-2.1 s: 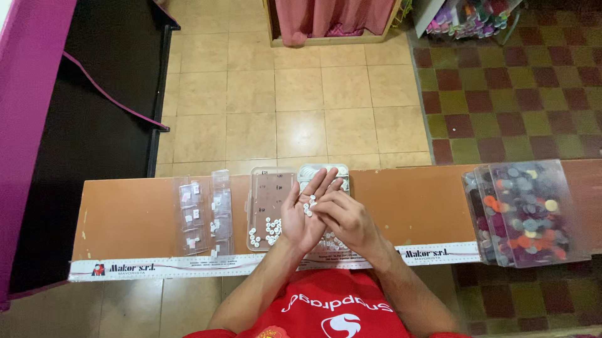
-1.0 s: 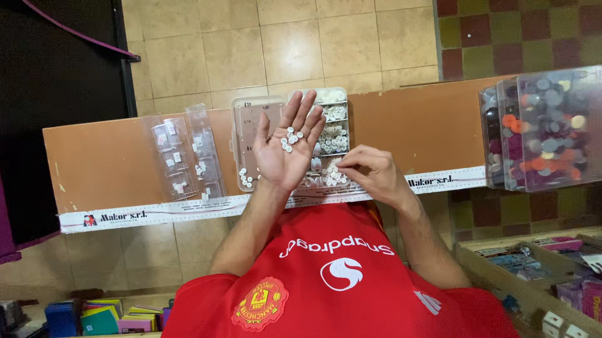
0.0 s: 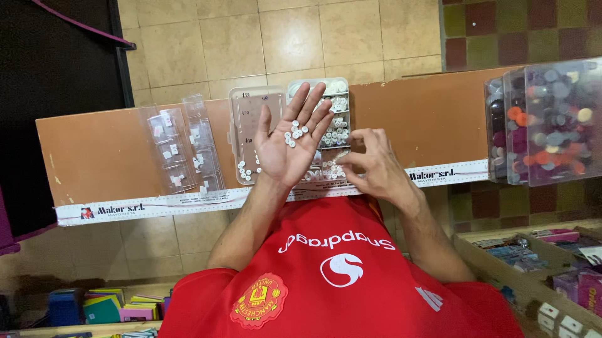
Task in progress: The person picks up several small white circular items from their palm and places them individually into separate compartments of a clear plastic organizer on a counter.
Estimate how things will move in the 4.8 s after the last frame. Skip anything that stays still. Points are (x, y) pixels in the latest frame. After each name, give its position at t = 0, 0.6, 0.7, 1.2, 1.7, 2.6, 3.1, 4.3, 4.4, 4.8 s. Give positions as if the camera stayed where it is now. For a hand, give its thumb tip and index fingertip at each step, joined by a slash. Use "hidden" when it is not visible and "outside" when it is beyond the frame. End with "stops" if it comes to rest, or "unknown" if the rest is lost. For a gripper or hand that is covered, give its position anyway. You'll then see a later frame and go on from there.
bunch of small white buttons: (294, 133) (308, 139) (306, 143) (306, 143) (284, 134) (289, 135) (303, 140) (305, 147) stops
left hand: (262, 106)/(306, 84) (279, 108)/(326, 88) (281, 108)/(328, 86) (281, 111)/(329, 90) (254, 106)/(299, 80) (255, 109)/(305, 83) (267, 111)/(323, 86) (280, 110)/(329, 91) (279, 111)/(326, 93) (279, 110)/(320, 92)
right hand: (344, 171)/(343, 165) (322, 147)/(320, 134) (314, 144)/(313, 132) (315, 139)/(314, 133) (340, 162)/(338, 154) (327, 173)/(329, 169) (331, 154)/(331, 142) (311, 134)/(309, 128) (309, 134)/(309, 128) (307, 131)/(303, 125)

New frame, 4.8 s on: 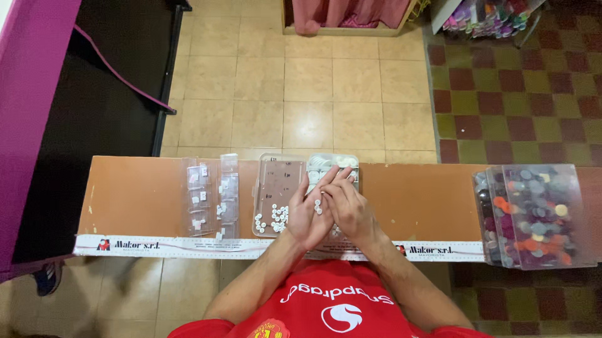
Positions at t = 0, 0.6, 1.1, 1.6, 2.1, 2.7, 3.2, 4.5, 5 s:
bunch of small white buttons: (318, 207) (319, 208) (304, 202) (304, 200) (304, 198) hidden hidden hidden hidden
left hand: (304, 174)/(339, 165) (307, 175)/(341, 171) (280, 171)/(323, 156) unknown
right hand: (324, 194)/(321, 189) (346, 195)/(345, 193) (346, 219)/(346, 217) (344, 223)/(343, 220) (348, 221)/(345, 218) (308, 208)/(307, 193) (327, 205)/(325, 199) (342, 219)/(343, 215) (286, 225)/(286, 217)

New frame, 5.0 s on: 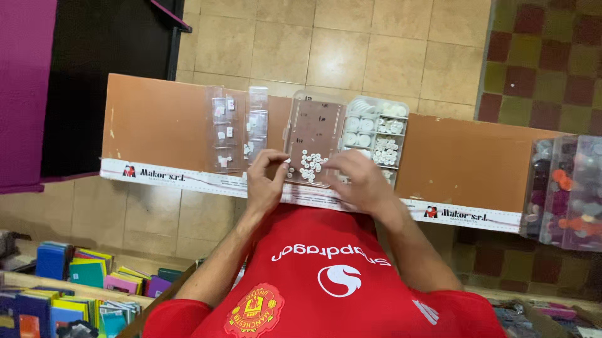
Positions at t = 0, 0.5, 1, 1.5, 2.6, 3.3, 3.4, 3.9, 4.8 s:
left hand: (284, 165)/(286, 158) (272, 164)/(276, 157) (270, 170)/(275, 168) (274, 163)/(279, 163) (276, 157)/(280, 156) (277, 160)/(281, 158) (277, 160)/(282, 158) (277, 156)/(282, 153) (293, 108)/(316, 106)
right hand: (323, 176)/(324, 168) (287, 186)/(285, 158) (284, 178)/(287, 158) (287, 178)/(288, 179) (289, 182)/(287, 179) (288, 189)/(289, 182) (288, 189)/(289, 183) (287, 187)/(288, 183) (281, 145)/(284, 142)

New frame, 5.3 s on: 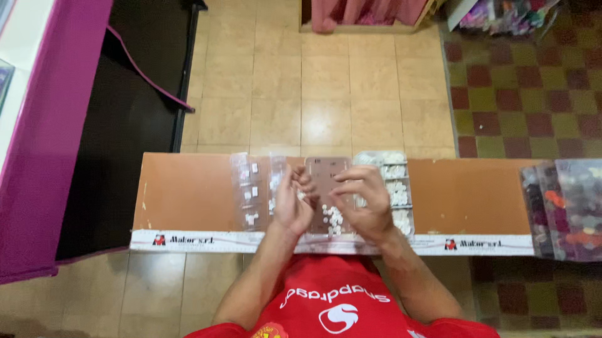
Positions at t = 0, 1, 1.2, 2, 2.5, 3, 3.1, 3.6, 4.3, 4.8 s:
handful of small white buttons: (301, 195) (282, 201) (279, 202) (299, 214) (299, 217) (297, 218) (298, 218) (301, 215) (315, 216) (292, 217)
left hand: (289, 165)/(303, 166) (260, 175)/(280, 159) (258, 178)/(278, 162) (275, 185)/(304, 173) (283, 190)/(310, 184) (282, 191)/(307, 187) (283, 191)/(308, 188) (285, 188)/(309, 185) (297, 191)/(322, 184) (270, 201)/(286, 189)
right hand: (328, 193)/(332, 193) (335, 222)/(330, 213) (323, 232)/(322, 225) (313, 237)/(313, 231) (335, 224)/(330, 210) (336, 214)/(336, 215) (335, 214)/(336, 214) (336, 209)/(333, 206) (321, 214)/(320, 214) (332, 213)/(326, 208)

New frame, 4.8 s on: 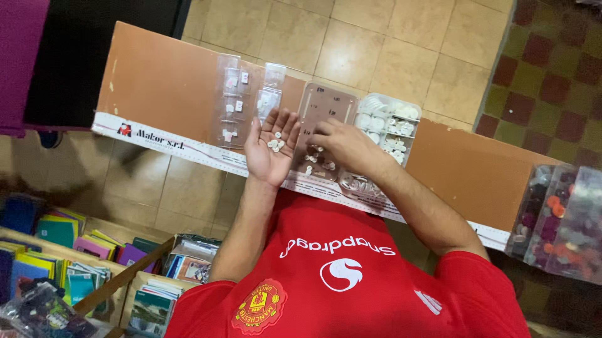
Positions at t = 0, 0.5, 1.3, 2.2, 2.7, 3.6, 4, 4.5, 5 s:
handful of small white buttons: (276, 143) (283, 138) (292, 135) (301, 132) (302, 131) (324, 146) (327, 145) (291, 124) (298, 133)
left hand: (256, 119)/(277, 109) (266, 113)/(288, 106) (277, 107)/(300, 106) (287, 102)/(310, 104) (288, 99)/(314, 102) (317, 114)/(344, 119) (322, 115)/(349, 119) (283, 98)/(304, 97) (292, 108)/(310, 109)
right hand: (320, 151)/(315, 144) (317, 141)/(316, 144) (324, 165)/(324, 161) (326, 153)/(323, 151) (331, 152)/(331, 147) (336, 143)/(333, 140) (346, 138)/(345, 135) (339, 148)/(339, 142) (328, 146)/(330, 148)

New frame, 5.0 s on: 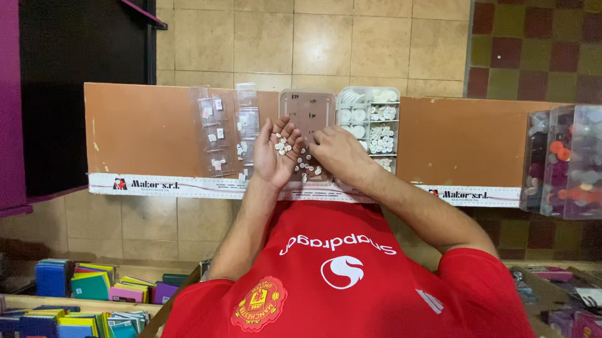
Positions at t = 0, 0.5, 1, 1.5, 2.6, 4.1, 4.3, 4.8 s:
handful of small white buttons: (282, 145) (281, 140) (288, 146) (281, 145) (281, 143) (359, 149) (367, 147) (360, 155)
left hand: (269, 122)/(287, 118) (265, 116)/(285, 110) (277, 122)/(297, 116) (268, 121)/(287, 116) (266, 118)/(287, 113) (340, 124)/(367, 108) (349, 119)/(381, 102) (347, 126)/(379, 109)
right hand: (315, 150)/(316, 151) (318, 146)/(315, 144) (321, 122)/(321, 121) (313, 145)/(317, 148) (309, 142)/(311, 143) (392, 176)/(393, 175) (396, 172)/(395, 168) (366, 163)/(367, 156)

